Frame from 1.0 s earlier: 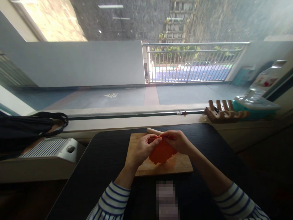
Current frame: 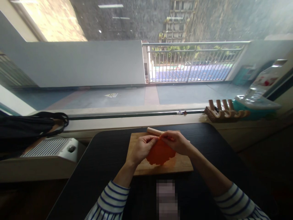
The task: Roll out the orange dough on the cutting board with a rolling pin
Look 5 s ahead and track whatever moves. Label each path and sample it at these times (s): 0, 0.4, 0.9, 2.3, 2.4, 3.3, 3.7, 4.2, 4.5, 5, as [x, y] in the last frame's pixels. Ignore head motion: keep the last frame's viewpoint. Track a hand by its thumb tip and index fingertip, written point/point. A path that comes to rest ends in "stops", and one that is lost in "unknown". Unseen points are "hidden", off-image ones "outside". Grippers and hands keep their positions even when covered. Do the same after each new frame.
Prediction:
orange dough: [161, 151] [161, 151] [161, 152] [160, 152] [159, 153] [161, 154] [160, 155] [160, 155] [160, 156] [163, 162]
left hand: [159, 138]/[161, 139] [158, 137]/[159, 138] [158, 137]/[159, 137] [160, 138]/[160, 138] [161, 138]/[160, 138] [160, 139]/[163, 142] [161, 142]/[163, 145] [158, 139]/[159, 143] [160, 141]/[160, 144] [160, 144]/[158, 146]

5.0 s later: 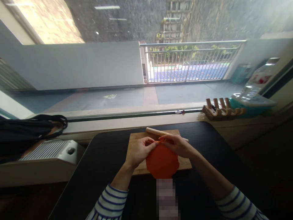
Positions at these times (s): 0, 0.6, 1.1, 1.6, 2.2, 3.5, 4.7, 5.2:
left hand: [159, 142]/[157, 145] [160, 142]/[161, 145] [158, 142]/[157, 144] [161, 142]/[162, 144] [160, 143]/[161, 140] [159, 142]/[158, 142] [160, 142]/[161, 146] [159, 141]/[161, 143]

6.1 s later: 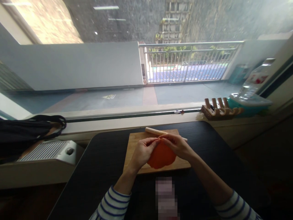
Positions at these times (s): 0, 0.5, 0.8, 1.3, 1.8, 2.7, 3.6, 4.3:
wooden rolling pin: [166, 134] [166, 134] [166, 134] [166, 134] [166, 134] [166, 134] [166, 135] [163, 158]
left hand: [160, 141]/[161, 140] [158, 139]/[158, 141] [156, 139]/[155, 140] [163, 159]/[159, 143] [152, 150]/[148, 143] [152, 149]/[150, 143] [145, 139]/[148, 136] [157, 150]/[154, 142]
right hand: [162, 140]/[159, 139] [161, 138]/[158, 138] [163, 139]/[160, 140] [165, 141]/[163, 140] [166, 152]/[163, 145] [164, 160]/[164, 150] [173, 139]/[174, 136] [172, 165]/[172, 162]

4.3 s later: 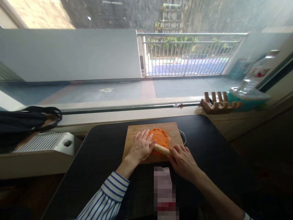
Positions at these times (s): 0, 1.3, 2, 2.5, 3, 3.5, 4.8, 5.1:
wooden rolling pin: [161, 149] [161, 151] [163, 145] [163, 146] [164, 140] [163, 144] [163, 145] [163, 148]
left hand: [155, 142]/[153, 135] [156, 145]/[155, 134] [159, 137]/[155, 128] [158, 140]/[154, 130] [160, 130]/[155, 122] [160, 137]/[154, 128] [160, 140]/[155, 131] [160, 144]/[155, 133]
right hand: [169, 155]/[169, 153] [170, 149]/[170, 140] [171, 139]/[172, 131] [171, 141]/[171, 132] [173, 130]/[172, 124] [171, 137]/[172, 128] [171, 139]/[171, 130] [171, 142]/[171, 133]

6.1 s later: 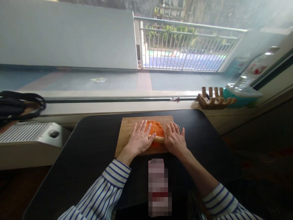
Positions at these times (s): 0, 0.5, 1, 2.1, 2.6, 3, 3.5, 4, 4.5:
wooden rolling pin: [158, 139] [158, 135] [158, 135] [152, 141] [151, 145] [150, 140] [151, 142] [150, 146] [151, 141]
left hand: [155, 135]/[150, 125] [156, 127]/[151, 118] [155, 128]/[151, 119] [144, 145]/[143, 140] [145, 151]/[141, 145] [142, 138]/[136, 128] [143, 140]/[136, 130] [145, 147]/[138, 134] [143, 135]/[137, 126]
right hand: [167, 133]/[167, 125] [167, 127]/[167, 119] [167, 127]/[166, 119] [165, 135]/[165, 135] [159, 132]/[159, 132] [156, 126]/[154, 124] [156, 128]/[156, 119] [159, 135]/[158, 126] [158, 129]/[157, 121]

